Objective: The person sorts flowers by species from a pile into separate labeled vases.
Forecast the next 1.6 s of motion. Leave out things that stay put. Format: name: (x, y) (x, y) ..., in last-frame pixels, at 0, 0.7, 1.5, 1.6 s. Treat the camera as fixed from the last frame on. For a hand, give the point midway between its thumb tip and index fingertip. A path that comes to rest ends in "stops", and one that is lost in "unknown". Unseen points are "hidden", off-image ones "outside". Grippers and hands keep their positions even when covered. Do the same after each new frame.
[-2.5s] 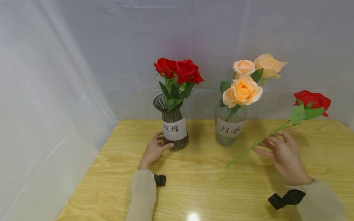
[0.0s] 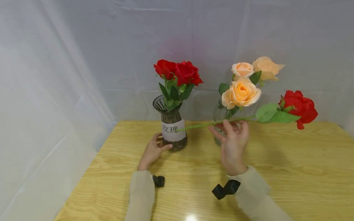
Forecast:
red rose with long green stem: (267, 115) (265, 113) (248, 104) (242, 106)
right hand: (221, 117) (216, 107) (199, 104) (196, 105)

